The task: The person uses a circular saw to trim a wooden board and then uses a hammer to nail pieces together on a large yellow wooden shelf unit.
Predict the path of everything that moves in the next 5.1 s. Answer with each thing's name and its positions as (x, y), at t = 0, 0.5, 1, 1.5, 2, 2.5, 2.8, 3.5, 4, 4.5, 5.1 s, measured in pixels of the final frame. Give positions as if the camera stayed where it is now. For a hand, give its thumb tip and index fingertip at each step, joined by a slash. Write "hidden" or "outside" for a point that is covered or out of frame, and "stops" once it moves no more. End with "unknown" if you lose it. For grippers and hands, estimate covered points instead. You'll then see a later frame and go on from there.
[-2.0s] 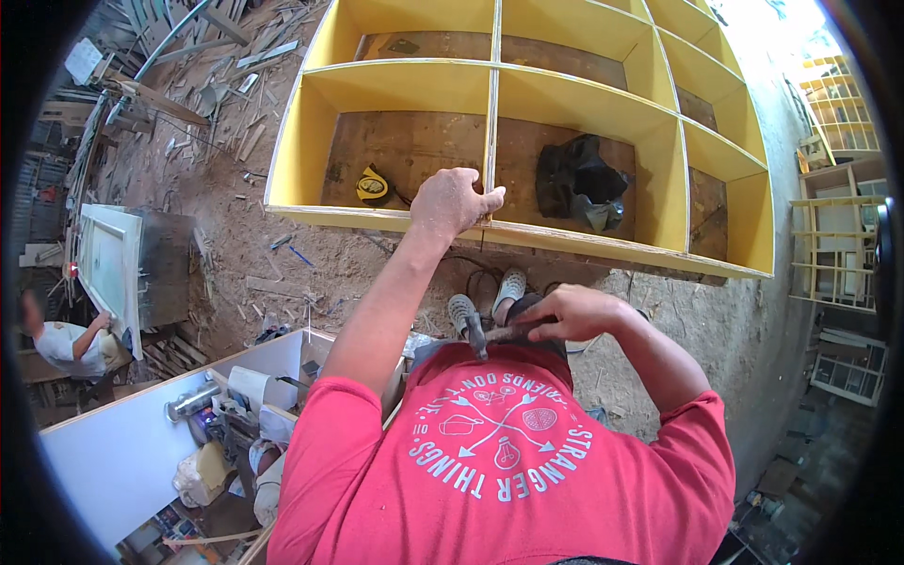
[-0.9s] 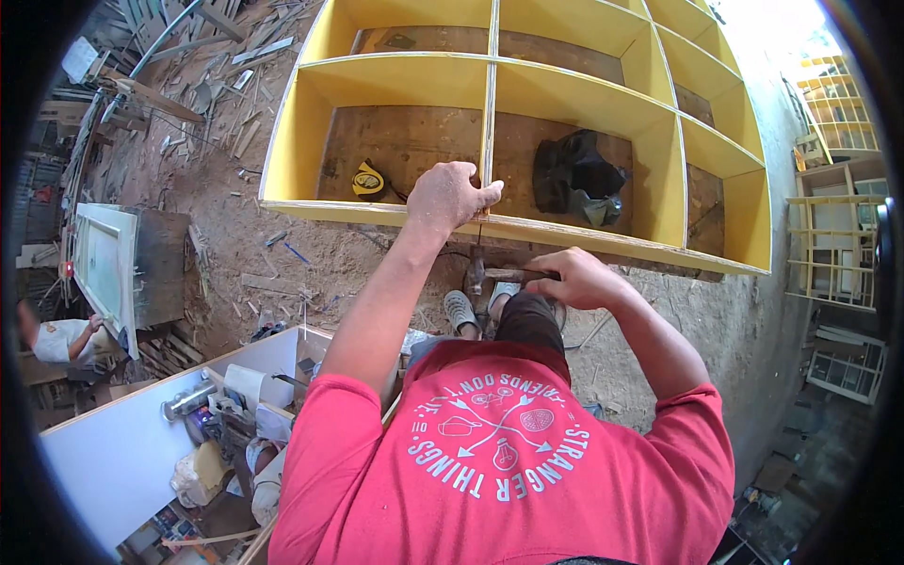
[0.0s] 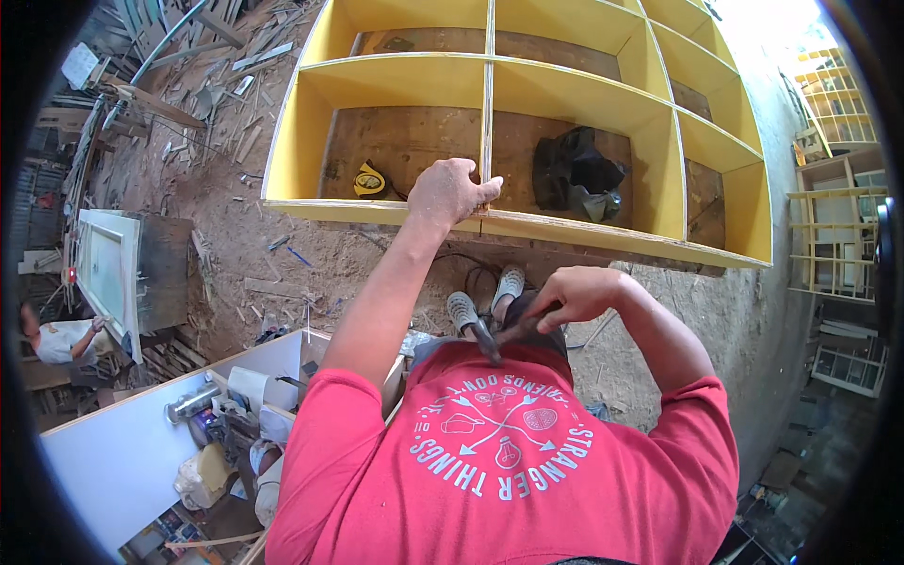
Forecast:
hammer with wooden handle: (514, 332) (513, 330) (508, 318) (505, 309) (505, 287) (509, 267) (500, 282) (515, 249) (566, 231) (547, 109) (491, 108)
left hand: (502, 185)/(468, 187) (501, 184)/(466, 186) (501, 187)/(468, 189) (503, 186)/(464, 191) (504, 187)/(468, 190) (507, 185)/(465, 191) (507, 185)/(467, 191) (506, 183)/(466, 191) (491, 162)/(465, 184) (497, 223)/(471, 184) (500, 208)/(477, 180)
right hand: (540, 323)/(526, 310) (544, 333)/(526, 318) (532, 305)/(520, 288) (536, 318)/(524, 307) (531, 307)/(522, 291) (528, 291)/(522, 274) (526, 299)/(516, 283) (529, 264)/(529, 247) (576, 256)/(564, 250) (549, 132)/(527, 134) (490, 130)/(500, 129)

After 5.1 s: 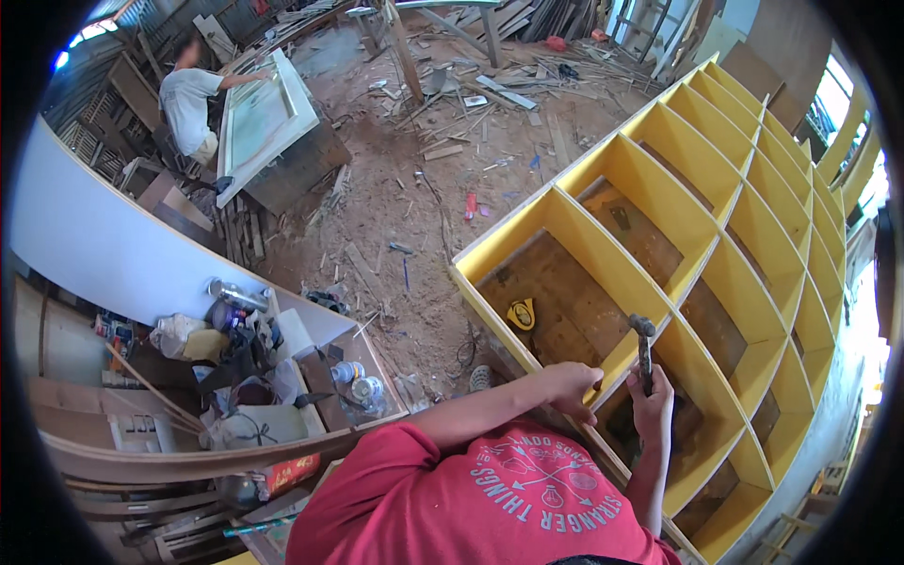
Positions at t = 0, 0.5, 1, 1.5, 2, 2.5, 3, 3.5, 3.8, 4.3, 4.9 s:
hammer with wooden handle: (646, 359) (706, 407) (691, 420) (666, 407) (644, 431) (619, 428) (623, 430) (621, 445) (605, 429) (617, 426) (636, 440)
black plastic bag: (638, 421) (638, 421) (638, 421) (638, 421) (638, 421) (638, 421) (638, 421) (655, 431) (660, 441) stops
left hand: (589, 422)/(592, 389) (583, 399)/(580, 380) (554, 346)/(549, 341) (546, 341)/(542, 334) (545, 345)/(540, 334) (537, 340)/(534, 332) (534, 342)/(529, 334) (577, 393)/(565, 370) (585, 413)/(573, 383) (588, 406)/(573, 384) (590, 405)/(576, 383)
right hand: (632, 374)/(637, 376) (688, 402)/(684, 405) (673, 418)/(669, 425) (653, 410)/(658, 419) (641, 438)/(646, 434) (625, 440)/(625, 429) (628, 441)/(632, 436) (628, 475)/(635, 468) (611, 461)/(610, 465) (615, 455)/(614, 463) (641, 460)/(644, 464)

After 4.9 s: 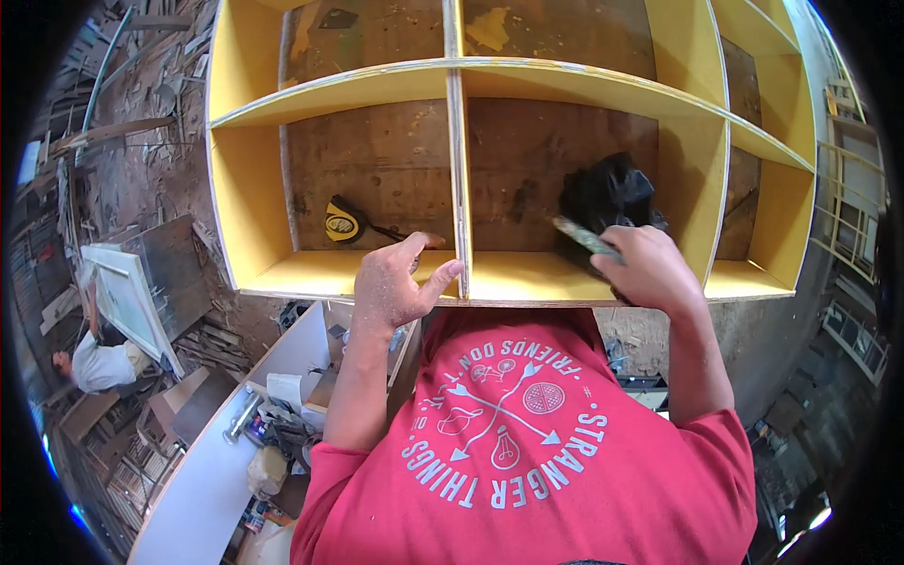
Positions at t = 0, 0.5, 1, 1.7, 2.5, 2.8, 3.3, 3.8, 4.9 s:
hammer with wooden handle: (576, 233) (715, 149) (855, 376) (552, 304) (557, 323) (542, 329) (519, 318) (506, 281) (553, 229)
left hand: (463, 267)/(430, 250) (450, 256)/(437, 239) (477, 283)/(440, 247) (438, 214)/(422, 192) (490, 181)/(452, 139) (488, 182)/(449, 135) (480, 185)/(440, 130) (482, 186)/(442, 122) (357, 198)/(376, 193)
right hand: (601, 259)/(612, 252) (735, 234)/(733, 215) (847, 371)/(862, 358) (560, 314)/(576, 308) (561, 345)/(562, 336) (538, 349)/(539, 338) (514, 352)/(516, 345) (499, 285)/(506, 281) (581, 282)/(552, 253)

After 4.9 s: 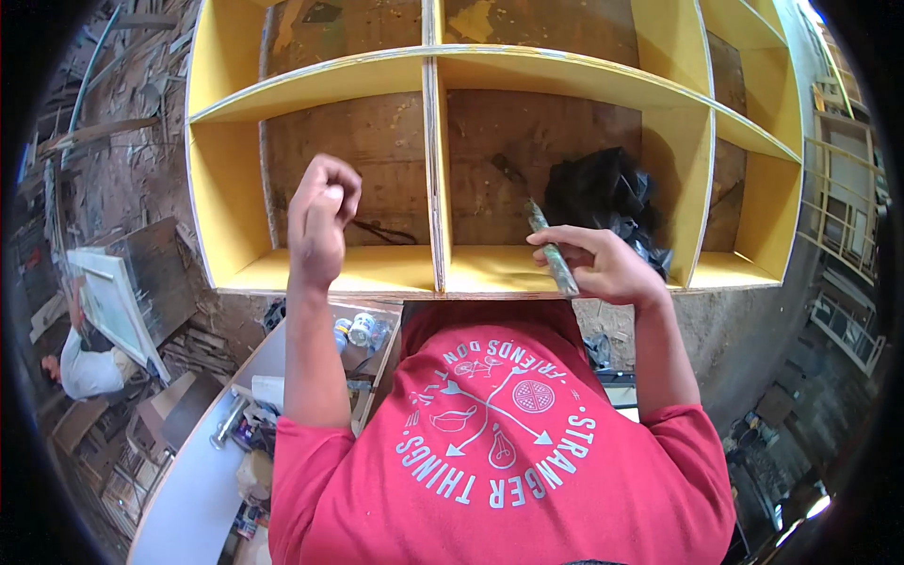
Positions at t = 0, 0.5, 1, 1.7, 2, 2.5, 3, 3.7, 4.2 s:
hammer with wooden handle: (538, 222) (555, 216) (597, 258) (495, 315) (493, 309) (492, 301) (498, 289) (485, 314) (496, 313)
left hand: (335, 191)/(355, 186) (424, 310)/(426, 306) (451, 263)/(449, 252) (457, 259)/(452, 235) (458, 254)/(450, 232) (460, 250)/(447, 223) (465, 252)/(454, 231) (401, 248)/(411, 241) (387, 265)/(394, 255)
right hand: (568, 275)/(537, 246) (576, 249)/(564, 226) (608, 336)/(611, 307) (525, 333)/(532, 316) (524, 321)/(532, 302) (525, 313)/(531, 297) (524, 309)/(529, 294) (513, 334)/(511, 315) (527, 328)/(527, 311)

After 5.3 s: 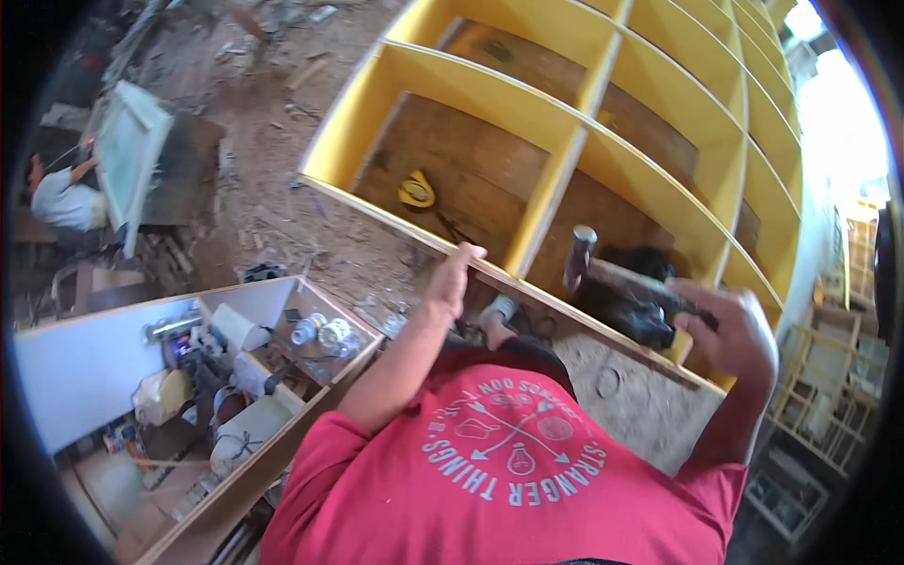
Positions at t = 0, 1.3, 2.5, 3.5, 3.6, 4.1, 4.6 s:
hammer with wooden handle: (636, 285) hidden (628, 377) (508, 350) (498, 360) (506, 361) (515, 336)
left hand: (478, 249)/(482, 258) (463, 261)/(474, 261) (474, 238)/(473, 244) (478, 229)/(476, 237) stops
right hand: (684, 325)/(677, 292) (575, 261)/(581, 266) (630, 424)/(641, 405) (523, 367)/(520, 348) (518, 378)/(512, 362) (530, 376)/(522, 358) (534, 361)/(536, 342)

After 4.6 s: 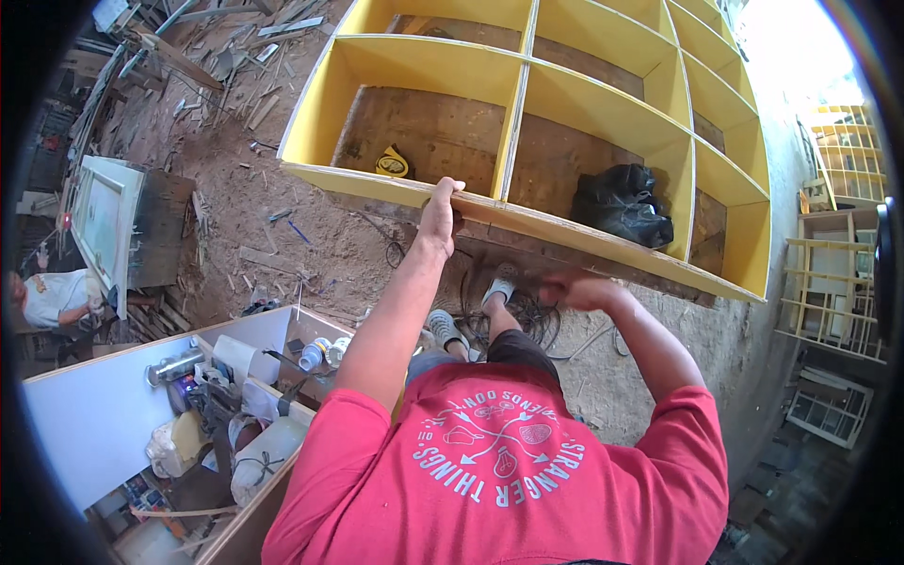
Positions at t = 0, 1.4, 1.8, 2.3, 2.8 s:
hammer with wooden handle: (516, 282) (511, 297) (517, 277) (517, 269) (586, 239)
left hand: (455, 182)/(456, 193) (456, 181)/(455, 193) (456, 180)/(456, 191) (454, 182)/(455, 193) (471, 186)/(500, 193)
right hand: (542, 300)/(538, 285) (540, 303)/(540, 292) (548, 301)/(541, 291) (545, 286)/(539, 276) (612, 296)/(597, 277)

